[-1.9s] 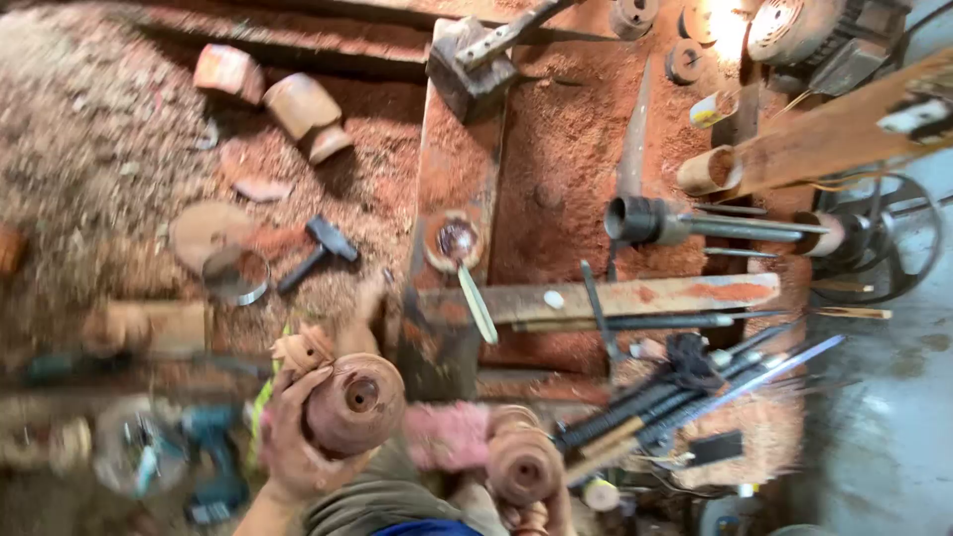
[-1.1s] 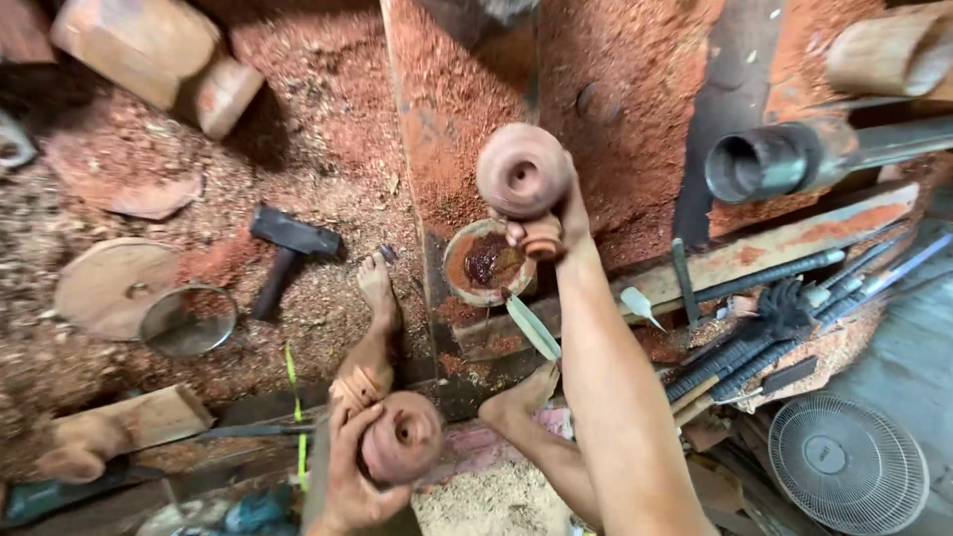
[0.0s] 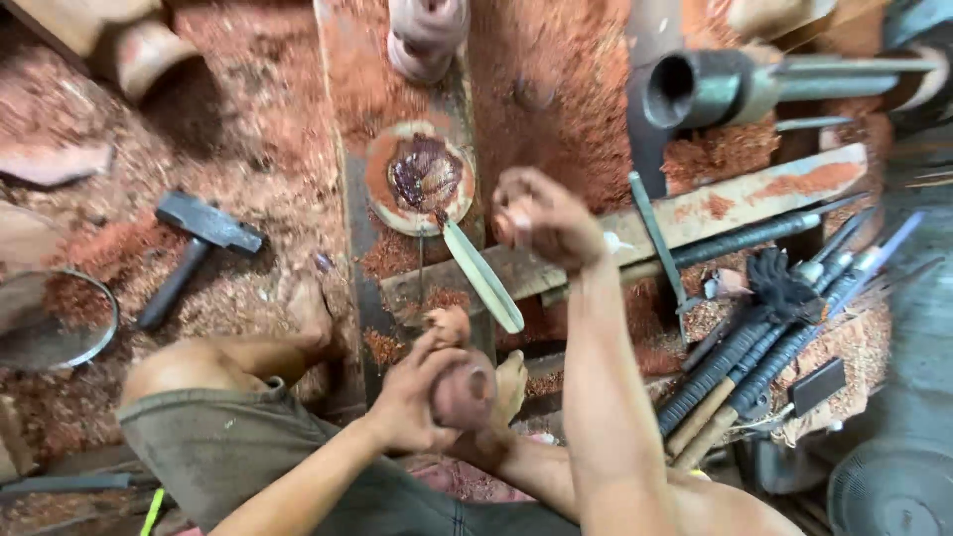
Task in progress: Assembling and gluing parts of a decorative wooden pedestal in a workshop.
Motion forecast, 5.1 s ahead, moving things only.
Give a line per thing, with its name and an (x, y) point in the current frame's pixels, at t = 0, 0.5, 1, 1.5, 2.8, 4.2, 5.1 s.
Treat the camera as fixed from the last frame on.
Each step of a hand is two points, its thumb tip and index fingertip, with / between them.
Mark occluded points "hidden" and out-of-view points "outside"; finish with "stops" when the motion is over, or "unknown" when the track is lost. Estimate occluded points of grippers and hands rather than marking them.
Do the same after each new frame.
turned wooden pedestal body: (463, 392) (484, 390) (474, 396) (474, 418) (459, 430) (432, 391) (432, 391)
small wooden crown-shaped cap: (447, 323) (459, 329) (464, 333) (483, 351) (451, 364) outside (427, 255)
small wooden crown-shaped cap: (511, 223) (583, 324) (510, 409) (529, 431) (503, 429) (441, 396) hidden
left hand: (452, 425)/(458, 351) (465, 425)/(474, 359) (485, 430)/(482, 353) (468, 461)/(497, 374) (458, 473)/(469, 381) (405, 14)/(421, 5) (416, 12)/(407, 7)
right hand: (518, 211)/(496, 179) (573, 313)/(554, 308) (511, 431)/(502, 387) (517, 447)/(516, 400) (493, 418)/(495, 403) (399, 87)/(475, 5) (383, 96)/(460, 13)

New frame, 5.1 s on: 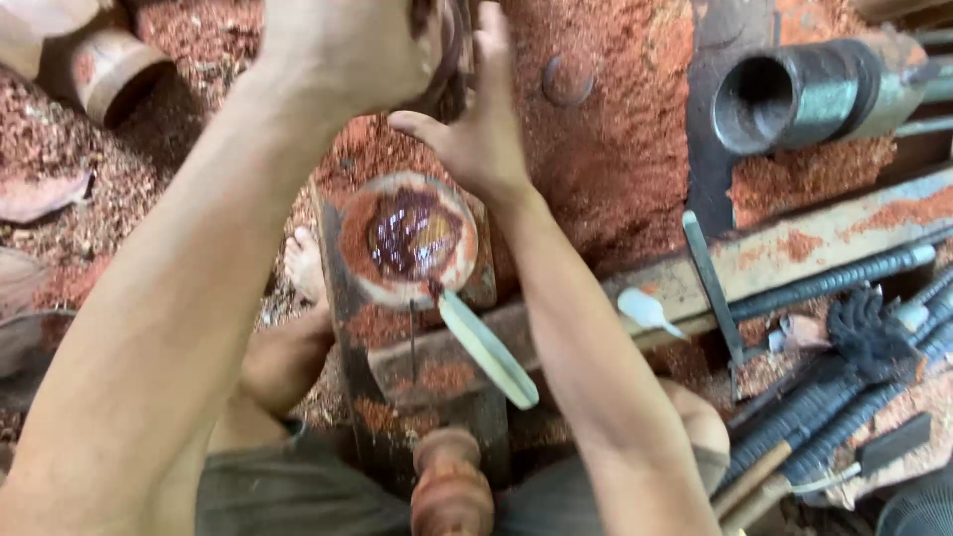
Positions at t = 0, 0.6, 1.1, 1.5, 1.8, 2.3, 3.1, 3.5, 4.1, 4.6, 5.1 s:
turned wooden pedestal body: (450, 491) (466, 534) outside outside outside (499, 526) (477, 483) (495, 475) (494, 508) (519, 509) (500, 495)
turned wooden pedestal body: (444, 60) hidden hidden hidden hidden hidden (410, 61) stops
small wooden crown-shaped cap: (450, 305) (462, 453) (518, 470) (526, 466) (516, 494) outside outside outside outside (507, 495) (491, 485)
small wooden crown-shaped cap: hidden hidden hidden outside outside outside (473, 18) (429, 6) (417, 23) stops
left hand: (428, 22)/(418, 16) (463, 462)/(469, 437) (518, 450)/(525, 441) (528, 443)/(529, 447) (523, 508)/(525, 469) outside outside/(541, 515) (516, 512)/(533, 485) outside outside/(521, 467) outside/(510, 456)
right hand: (393, 125)/(483, 15) outside outside outside outside outside (480, 50)/outside (457, 41)/outside (594, 341)/(594, 308) outside/(549, 425) (518, 509)/(523, 418)

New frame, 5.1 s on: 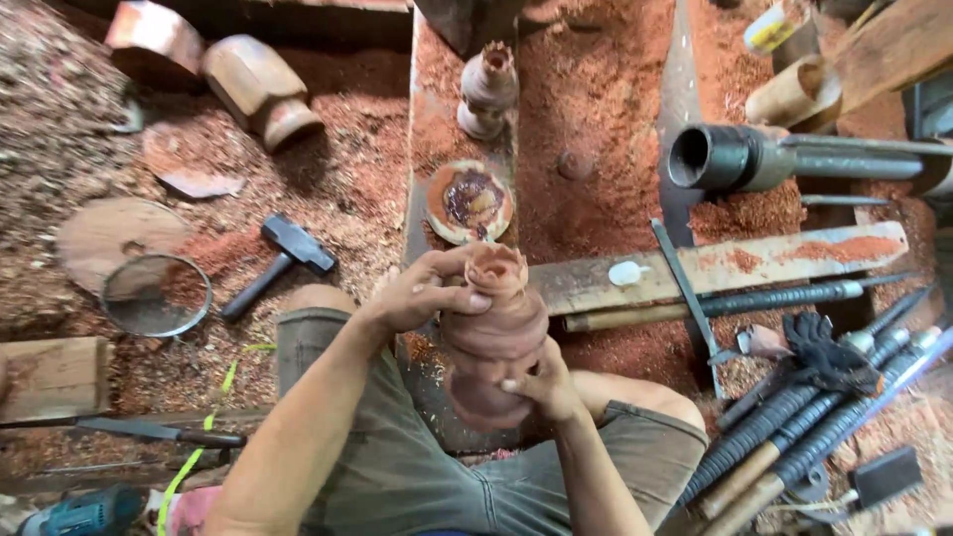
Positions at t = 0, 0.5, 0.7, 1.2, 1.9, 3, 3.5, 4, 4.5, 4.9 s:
turned wooden pedestal body: (493, 342) (492, 329) (480, 297) (489, 310) (461, 298) (463, 263) (458, 259) (464, 284) (467, 275) (464, 265)
small wooden crown-shaped cap: (496, 270) (483, 252) (454, 234) (472, 233) (453, 217) (424, 205) (407, 207) (440, 218) (425, 215) (418, 210)
left hand: (482, 302)/(509, 267) (469, 274)/(501, 267) (451, 248)/(473, 246) (465, 249)/(492, 246) (432, 229)/(479, 240) (412, 218)/(452, 208) (406, 218)/(433, 201) (437, 230)/(459, 226) (427, 222)/(449, 217) (420, 217)/(439, 201)
right hand: (502, 383)/(515, 321) (523, 345)/(516, 324) (475, 392)/(533, 313) (553, 358)/(472, 342) (499, 382)/(453, 370) (538, 317)/(483, 320) (553, 305)/(512, 302) (475, 282)/(490, 233) (509, 283)/(519, 257) (456, 335)/(515, 265)

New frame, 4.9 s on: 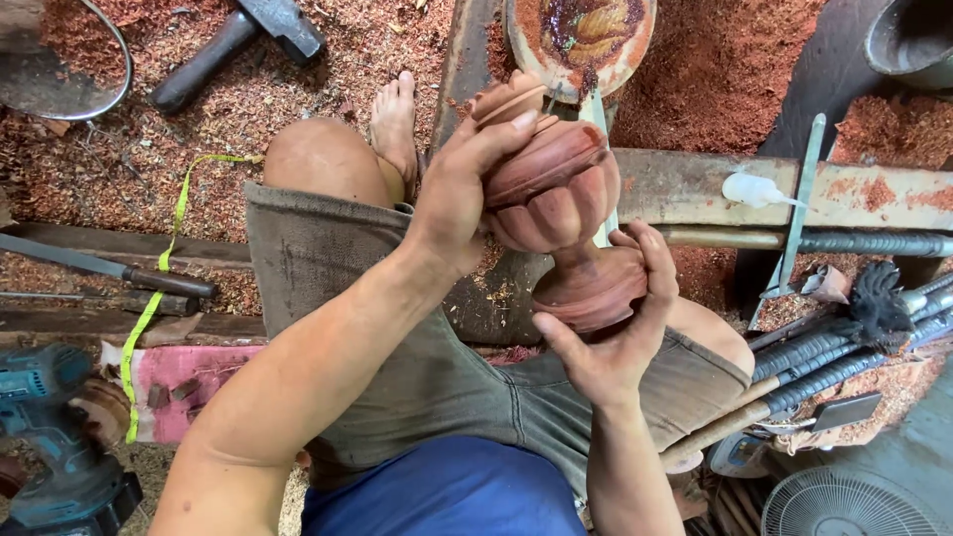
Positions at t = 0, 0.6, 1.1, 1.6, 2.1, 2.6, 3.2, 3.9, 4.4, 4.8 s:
turned wooden pedestal body: (563, 216) (563, 234) (555, 242) (548, 263) (559, 275) (559, 275) (555, 270) (526, 315) (493, 341) (484, 339)
small wooden crown-shaped cap: (508, 101) (547, 108) (540, 108) (543, 124) (574, 170) (574, 167) (559, 140) (526, 191) (487, 247) (480, 257)
left hand: (514, 120)/(544, 88) (548, 138)/(575, 97) (527, 140)/(579, 138) (523, 165)/(602, 171) (556, 222)/(599, 154) (554, 222)/(600, 153) (539, 182)/(595, 175) (474, 224)/(589, 232) (428, 280)/(562, 277) (422, 278)/(539, 296)
right hand: (529, 320)/(650, 244) (621, 342)/(582, 275) (589, 383)/(605, 282) (554, 405)/(600, 302) (577, 375)/(548, 296) (579, 376)/(548, 294) (585, 404)/(583, 299) (487, 445)/(577, 347) (449, 432)/(546, 369) (437, 424)/(532, 369)

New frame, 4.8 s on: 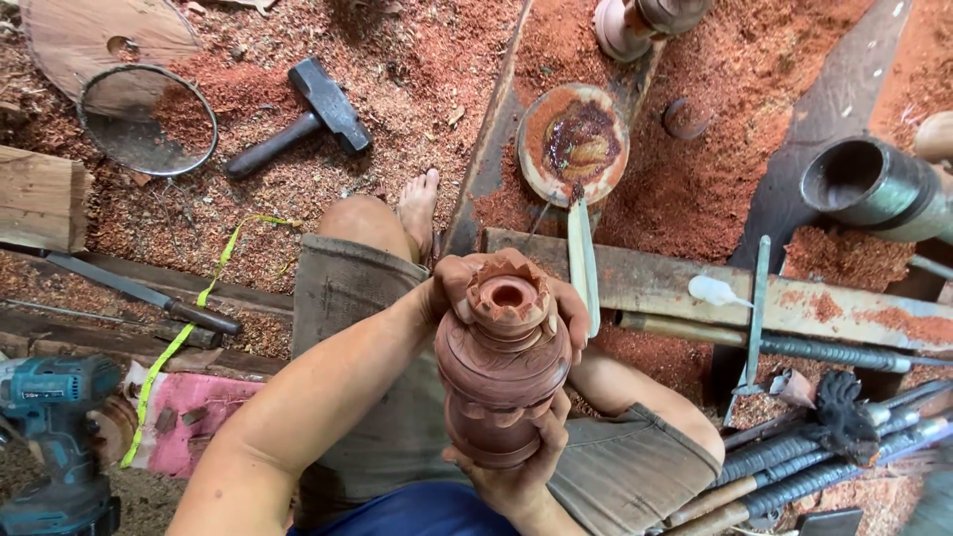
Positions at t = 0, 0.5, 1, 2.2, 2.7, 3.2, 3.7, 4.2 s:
turned wooden pedestal body: (500, 372) (512, 370) (528, 358) (558, 350) (563, 349) (568, 338) (564, 320) (564, 326)
small wooden crown-shaped cap: (508, 296) (525, 291) (551, 279) (584, 267) (587, 255) (587, 242) (575, 232) (578, 243)
left hand: (461, 306)/(551, 334) (474, 307)/(567, 313) (500, 297)/(586, 289) (550, 300)/(610, 264) (558, 285)/(612, 253) (561, 272)/(612, 244) (563, 268)/(580, 233) (562, 289)/(588, 237)
right hand: (445, 457)/(538, 408) (454, 458)/(547, 410) (479, 463)/(564, 390) (564, 455)/(556, 365) (611, 429)/(521, 347) (615, 382)/(511, 339) (571, 409)/(572, 347) (564, 407)/(572, 339)

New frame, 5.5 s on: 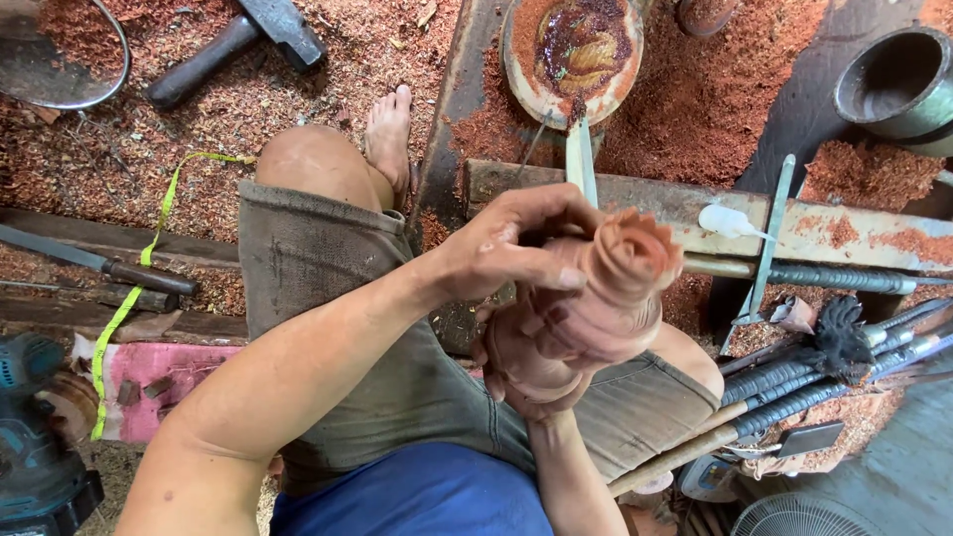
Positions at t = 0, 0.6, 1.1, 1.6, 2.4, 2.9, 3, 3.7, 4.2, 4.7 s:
turned wooden pedestal body: (573, 328) (564, 311) (571, 323) (572, 327) (578, 312) (580, 321) (578, 328) (557, 338) (561, 347) (562, 359)
small wooden crown-shaped cap: (634, 253) (609, 219) (625, 229) (631, 246) (634, 220) (638, 233) (639, 246) (609, 281) (616, 395) (633, 398)
left hand: (571, 281)/(608, 240) (588, 258)/(620, 218) (594, 268)/(647, 228) (580, 277)/(637, 253) (590, 251)/(645, 233) (592, 267)/(655, 236) (595, 282)/(657, 243) (558, 321)/(627, 267) (578, 417)/(638, 357) (586, 437)/(647, 272)
right hand: (620, 333)/(510, 284) (596, 342)/(501, 289) (580, 321)/(492, 297) (574, 321)/(485, 315) (574, 318)/(484, 307) (561, 328)/(484, 323) (565, 328)/(483, 328) (576, 326)/(506, 290) (603, 360)/(602, 306) (649, 405)/(623, 342)

